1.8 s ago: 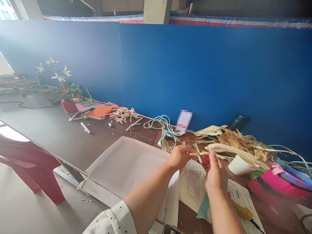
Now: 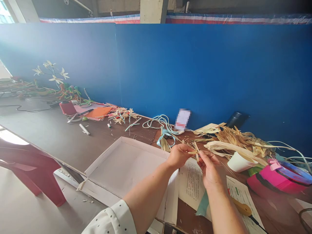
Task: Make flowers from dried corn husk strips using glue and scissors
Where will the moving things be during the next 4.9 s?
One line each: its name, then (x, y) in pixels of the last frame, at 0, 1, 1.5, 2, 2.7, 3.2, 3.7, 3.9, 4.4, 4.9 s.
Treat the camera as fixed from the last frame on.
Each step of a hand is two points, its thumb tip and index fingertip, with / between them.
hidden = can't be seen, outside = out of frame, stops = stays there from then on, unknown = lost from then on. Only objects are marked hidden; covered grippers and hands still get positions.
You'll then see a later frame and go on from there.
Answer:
corn husk flower: (196, 153) (198, 157) (197, 161) (193, 148) (194, 148) (194, 148) (192, 146) (190, 145) (192, 147) (191, 148)
left hand: (198, 153)/(197, 153) (200, 159)/(198, 158) (199, 163)/(199, 161) (194, 148)/(192, 149) (196, 149)/(194, 150) (196, 150)/(194, 150) (194, 147)/(192, 148) (192, 146)/(191, 146) (195, 148)/(193, 149) (193, 147)/(191, 147)
right hand: (199, 151)/(202, 152) (202, 150)/(199, 153) (197, 153)/(199, 158) (224, 151)/(224, 151) (210, 173)/(209, 176) (208, 164)/(206, 165) (203, 150)/(205, 151) (201, 149)/(202, 148) (197, 151)/(199, 149) (193, 155)/(195, 156)

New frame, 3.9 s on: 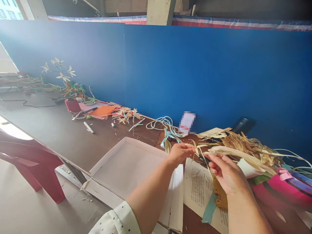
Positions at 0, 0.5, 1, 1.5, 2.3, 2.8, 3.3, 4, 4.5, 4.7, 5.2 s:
corn husk flower: (196, 149) (198, 151) (197, 152) (197, 149) (196, 149) (173, 133) (181, 136) (184, 138) (186, 140) (187, 140) (189, 143)
small corn husk petal: (207, 153) (204, 154) (209, 153) (214, 152) (204, 157) (214, 153) (218, 155) (226, 158) (219, 159) (234, 159) (197, 177)
left hand: (199, 150)/(197, 150) (202, 153)/(198, 153) (200, 151)/(197, 152) (199, 150)/(196, 150) (198, 147)/(196, 149) (174, 132)/(172, 134) (181, 136)/(180, 138) (185, 139)/(185, 141) (187, 141)/(186, 142) (187, 141)/(187, 143) (189, 143)/(188, 145)
right hand: (209, 154)/(208, 152) (204, 156)/(205, 154) (199, 159)/(200, 160) (212, 153)/(215, 153) (205, 159)/(203, 158) (217, 156)/(216, 155) unknown

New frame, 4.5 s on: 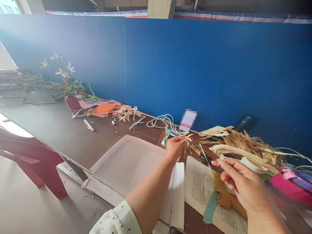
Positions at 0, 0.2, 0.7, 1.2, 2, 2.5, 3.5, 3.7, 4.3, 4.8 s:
corn husk flower: (188, 138) (189, 139) (191, 141) (192, 142) (198, 148) (202, 152) (203, 153) (204, 153) (202, 150) (203, 151)
small corn husk petal: (222, 157) (238, 158) (200, 175) (204, 159) hidden hidden hidden hidden hidden hidden
left hand: (189, 139)/(188, 140) (189, 140)/(189, 141) (191, 141)/(190, 143) (192, 142)/(190, 144) (200, 147)/(197, 148) (205, 155)/(202, 154) (204, 155)/(201, 154) (205, 155)/(201, 154) (204, 151)/(200, 150) (204, 152)/(200, 150)
right hand: (221, 161)/(219, 162) (233, 161)/(234, 163) (204, 179)/(200, 177) (202, 164)/(200, 163) (204, 148)/(206, 148) (210, 149)/(208, 148) (210, 151)/(209, 150) stops

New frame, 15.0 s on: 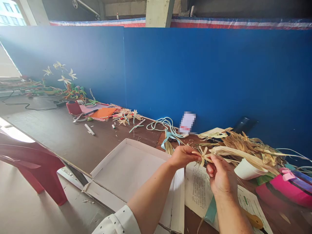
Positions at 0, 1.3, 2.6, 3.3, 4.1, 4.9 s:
corn husk flower: (203, 157) (202, 156) (203, 162) (203, 166) (203, 159) (202, 159)
left hand: (204, 160)/(203, 158) (203, 159)/(201, 157) (202, 163)/(202, 163) (201, 166)/(203, 167) (202, 159)/(202, 160) (205, 161)/(205, 160)
right hand: (212, 154)/(209, 156) (218, 153)/(209, 155) (205, 157)/(206, 158) stops

